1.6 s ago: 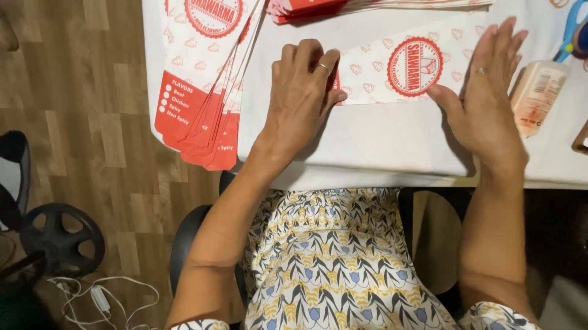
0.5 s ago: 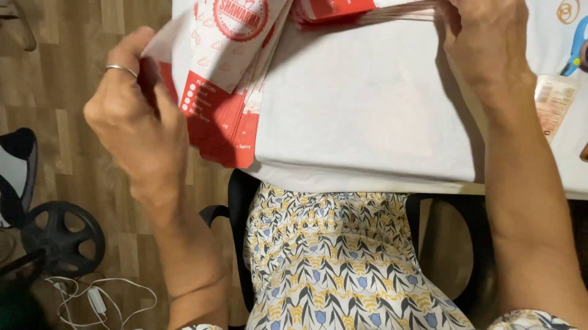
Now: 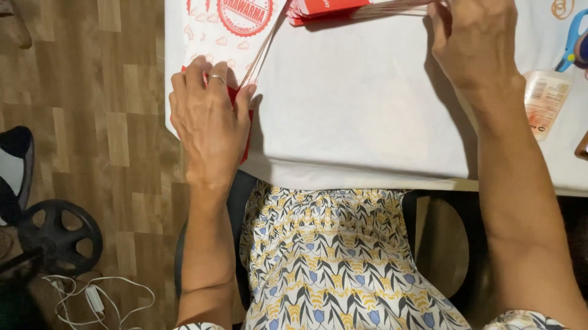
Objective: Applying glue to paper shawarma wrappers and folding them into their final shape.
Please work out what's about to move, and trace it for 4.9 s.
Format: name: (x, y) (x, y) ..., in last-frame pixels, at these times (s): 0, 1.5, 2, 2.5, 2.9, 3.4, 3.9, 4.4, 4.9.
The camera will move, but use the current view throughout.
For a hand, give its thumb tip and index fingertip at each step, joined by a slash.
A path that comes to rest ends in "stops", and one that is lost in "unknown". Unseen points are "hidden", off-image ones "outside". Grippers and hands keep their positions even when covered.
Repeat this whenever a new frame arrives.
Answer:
white glue bottle with red nozzle: (544, 105) (524, 95) (565, 92) (471, 101) (360, 106) (549, 105) (555, 101) stops
red and white shawarma wrapper: hidden (411, 70) (409, 70) (401, 66) (397, 62) (399, 79) stops
left hand: (250, 85)/(224, 69) (354, 84)/(345, 89) (352, 78)/(345, 84) (347, 72)/(338, 81) (343, 66)/(336, 80) (356, 103)/(350, 107) (354, 105)/(356, 109) (355, 109)/(357, 109) (325, 132)/(326, 120)
right hand: (440, 0)/(446, 2) (521, 97)/(568, 83) (579, 86)/(555, 93) (468, 102)/(505, 102) (360, 113)/(386, 102) (571, 83)/(571, 76) (455, 94)/(459, 98) (456, 93)/(459, 99) (422, 100)/(438, 108)

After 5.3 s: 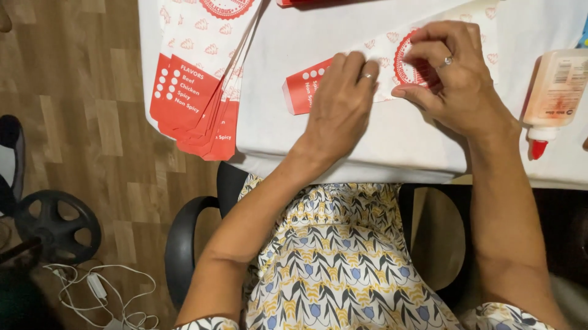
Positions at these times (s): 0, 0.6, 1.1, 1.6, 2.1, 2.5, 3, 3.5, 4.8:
white glue bottle with red nozzle: (555, 93) (555, 93) (555, 93) (555, 93) (555, 93) (553, 83) (582, 95) (546, 88) (405, 92)
red and white shawarma wrapper: (397, 66) (397, 65) (396, 63) (341, 33) (201, 45) stops
red and white shawarma wrapper: hidden hidden hidden hidden outside (405, 66) (408, 61) (416, 55) (405, 43)
left hand: (370, 77)/(370, 69) (303, 103)/(295, 65) (375, 87)/(352, 42) (305, 77)/(300, 63) (231, 62)/(190, 35) (360, 104)/(356, 75) (349, 82)/(349, 84) (344, 66)/(339, 70) (335, 49)/(329, 59)
right hand: (390, 90)/(410, 53) (410, 92)/outside (443, 77)/outside (521, 15)/outside (459, 17)/(432, 3) (538, 71)/(557, 57) outside/(579, 90) (531, 85)/(566, 82) (407, 96)/(440, 88)

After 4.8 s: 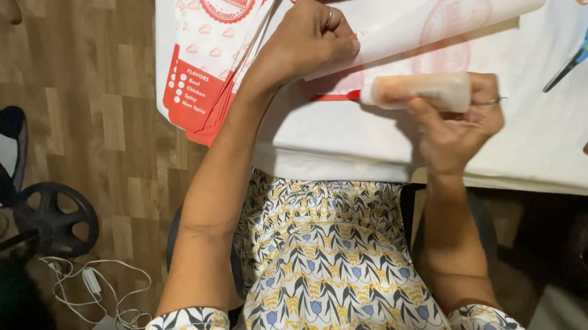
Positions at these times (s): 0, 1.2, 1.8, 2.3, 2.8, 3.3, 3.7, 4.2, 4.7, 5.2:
white glue bottle with red nozzle: (416, 92) (581, 99) (581, 99) (581, 99) (569, 103) (560, 106) (584, 92) (576, 81) (561, 80) (395, 79)
red and white shawarma wrapper: (418, 44) (426, 62) (424, 63) (402, 43) (227, 31) stops
red and white shawarma wrapper: (414, 26) (414, 26) (414, 26) (414, 26) (414, 26) (413, 52) (417, 52) (419, 44) (417, 42) (416, 29)
left hand: (348, 48)/(342, 58) (359, 115)/(374, 91) (394, 82)/(379, 50) (349, 61)/(342, 48) (240, 61)/(227, 39) (360, 82)/(360, 75) (357, 62)/(351, 62) (357, 46)/(348, 54) (355, 44)/(348, 50) (342, 29)/(323, 37)
right hand: (416, 96)/(449, 89) (377, 146)/(409, 93) (485, 90)/(527, 76) (509, 64)/(523, 39) (519, 75)/(538, 54) (544, 106)/outside (583, 90)/(570, 98) (565, 78)/(583, 69) (549, 79)/(551, 80) (383, 86)/(413, 76)

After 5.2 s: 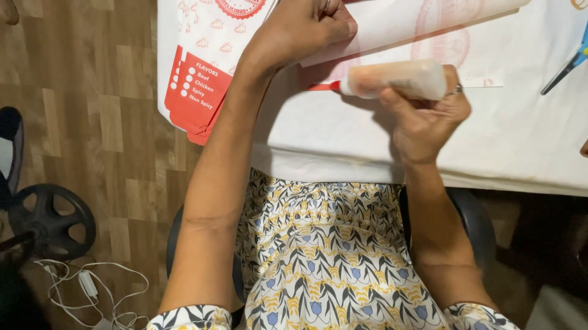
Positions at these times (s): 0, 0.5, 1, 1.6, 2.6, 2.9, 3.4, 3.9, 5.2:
white glue bottle with red nozzle: (393, 81) (549, 93) (555, 104) (555, 104) (555, 104) (555, 104) (558, 103) (568, 100) (431, 91)
red and white shawarma wrapper: (413, 32) (410, 53) (411, 55) (411, 56) (194, 19) (207, 45) stops
red and white shawarma wrapper: hidden hidden hidden hidden hidden (414, 58) (414, 64) (421, 61) (418, 46)
left hand: (341, 31)/(322, 39) (359, 86)/(359, 75) (365, 111)/(370, 82) (366, 85)/(334, 37) (197, 53)/(187, 10) (276, 42)/(272, 18) (366, 97)/(368, 81) (361, 69)/(355, 74) (353, 44)/(338, 55)
right hand: (382, 88)/(410, 79) (583, 84)/(565, 86) (386, 125)/(416, 76) (443, 102)/(516, 71) unknown

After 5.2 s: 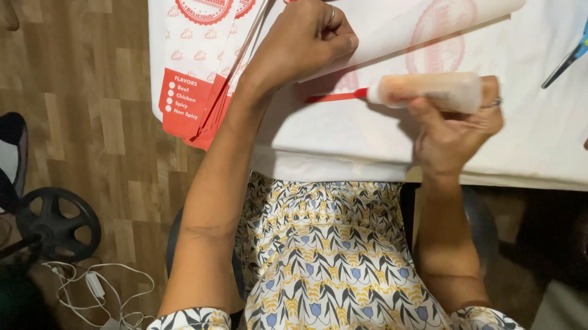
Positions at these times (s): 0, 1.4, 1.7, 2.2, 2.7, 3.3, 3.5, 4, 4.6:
white glue bottle with red nozzle: (424, 92) (585, 93) (585, 93) (585, 93) (585, 93) (579, 87) (574, 96) (575, 86) (582, 79)
red and white shawarma wrapper: (412, 44) (410, 61) (412, 60) (401, 68) (184, 16) (204, 41) stops
left hand: (346, 43)/(330, 55) (360, 129)/(368, 84) (360, 86)/(332, 61) (379, 80)/(364, 60) (185, 46)/(185, 26) (370, 104)/(369, 81) (366, 103)/(365, 87) (360, 77)/(356, 83) (358, 70)/(354, 77)
right hand: (418, 100)/(453, 91) (431, 116)/(489, 72) (450, 104)/(515, 68) (532, 62)/(557, 36) outside (542, 96)/(550, 97) (545, 102)/(558, 103) (580, 88)/(577, 90) outside/(565, 70)

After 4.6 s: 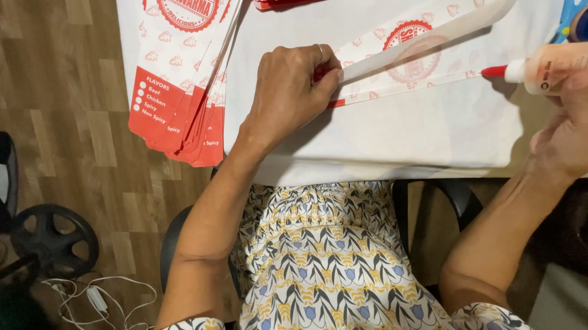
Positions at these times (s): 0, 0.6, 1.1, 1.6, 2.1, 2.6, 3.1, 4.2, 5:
white glue bottle with red nozzle: (555, 71) (417, 90) (420, 84) (531, 82) (536, 80) stops
left hand: (334, 72)/(331, 79) (326, 58)/(329, 67) (336, 75)/(337, 82) (344, 97)/(337, 102) (341, 98)/(341, 96) (345, 99)/(351, 96) (351, 119)/(353, 98) (359, 84)/(350, 48) (248, 113)/(251, 68)
right hand: (566, 69)/(541, 61) (415, 95)/(438, 83) (417, 91)/(428, 87) (545, 72)/(548, 74) (456, 75)/(452, 76) (427, 94)/(423, 82) (436, 91)/(464, 51) (413, 44)/(415, 7) (460, 19)/outside

